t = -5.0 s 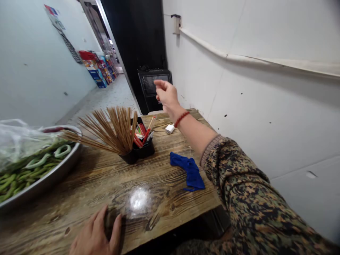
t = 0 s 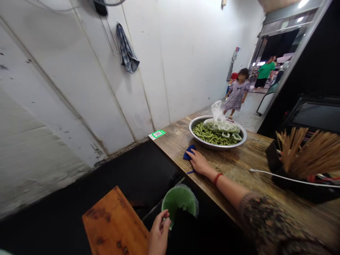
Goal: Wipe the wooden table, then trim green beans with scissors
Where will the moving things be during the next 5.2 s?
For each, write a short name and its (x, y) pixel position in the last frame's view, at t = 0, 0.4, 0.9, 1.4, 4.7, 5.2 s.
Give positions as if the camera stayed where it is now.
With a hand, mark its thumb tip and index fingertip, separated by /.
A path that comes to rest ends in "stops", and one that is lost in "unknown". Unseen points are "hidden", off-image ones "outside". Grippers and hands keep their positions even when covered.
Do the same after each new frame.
blue cloth: (189, 153) (164, 151) (178, 181) (161, 149) (330, 237) (279, 188)
left hand: (169, 217)/(168, 212) (168, 220)/(167, 214) (172, 175)/(173, 169) (168, 149)/(158, 150) (254, 188)/(239, 169) (277, 181)/(272, 170)
right hand: (193, 160)/(188, 152) (170, 159)/(163, 157) (184, 183)/(178, 168) (186, 185)/(181, 167) outside/(320, 230) (292, 213)/(279, 185)

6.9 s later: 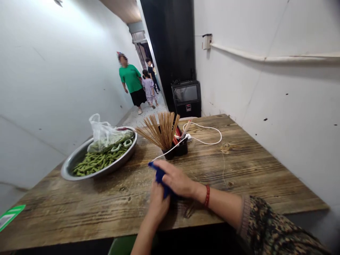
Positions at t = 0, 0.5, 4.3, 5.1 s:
blue cloth: (161, 178) (179, 175) (149, 137) (192, 154)
left hand: (169, 187)/(167, 173) (155, 192)/(154, 180) (156, 197)/(156, 185) (136, 194)/(131, 186)
right hand: (164, 171)/(156, 163) (174, 160)/(171, 163) (149, 144)/(149, 137) (190, 149)/(188, 139)

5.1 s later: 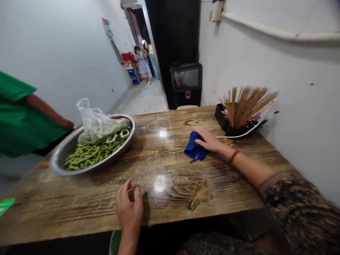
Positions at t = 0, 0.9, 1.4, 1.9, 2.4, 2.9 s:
blue cloth: (195, 147) (256, 174) (156, 189) (174, 165) (147, 174) (174, 177)
left hand: (137, 189)/(132, 180) (140, 189)/(136, 180) (136, 191)/(133, 183) (169, 178)/(154, 163) (153, 174)/(153, 169) (183, 182)/(183, 169)
right hand: (194, 141)/(191, 131) (250, 182)/(246, 164) (161, 184)/(150, 179) (191, 146)/(174, 143) (200, 147)/(176, 141) (187, 155)/(172, 144)

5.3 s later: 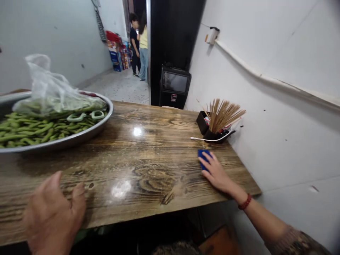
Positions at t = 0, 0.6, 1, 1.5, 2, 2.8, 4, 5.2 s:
blue cloth: (205, 158) (169, 132) (87, 210) (80, 182) (97, 159) (115, 134) outside (83, 188)
right hand: (203, 171)/(198, 159) (164, 132)/(163, 127) (110, 194)/(89, 199) (100, 184)/(81, 183) unknown

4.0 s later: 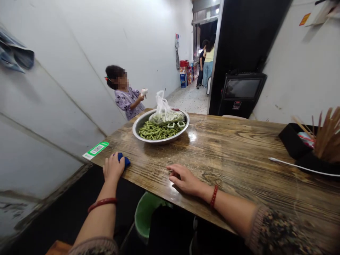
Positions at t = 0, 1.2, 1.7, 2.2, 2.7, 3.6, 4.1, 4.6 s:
blue cloth: (123, 160) (178, 170) (215, 141) (167, 184) (156, 178) (177, 194) (199, 167) (252, 170)
left hand: (123, 154)/(119, 150) (173, 169)/(171, 157) (146, 170)/(142, 163) (142, 173)/(137, 164) (141, 176)/(135, 166) (144, 172)/(138, 163) (147, 170)/(140, 161) (173, 172)/(167, 159)
right hand: (170, 179)/(164, 170) (173, 171)/(171, 155) (212, 136)/(212, 130) (164, 176)/(155, 170) (158, 180)/(148, 173) (182, 185)/(169, 184) (205, 172)/(196, 163) (260, 157)/(249, 145)

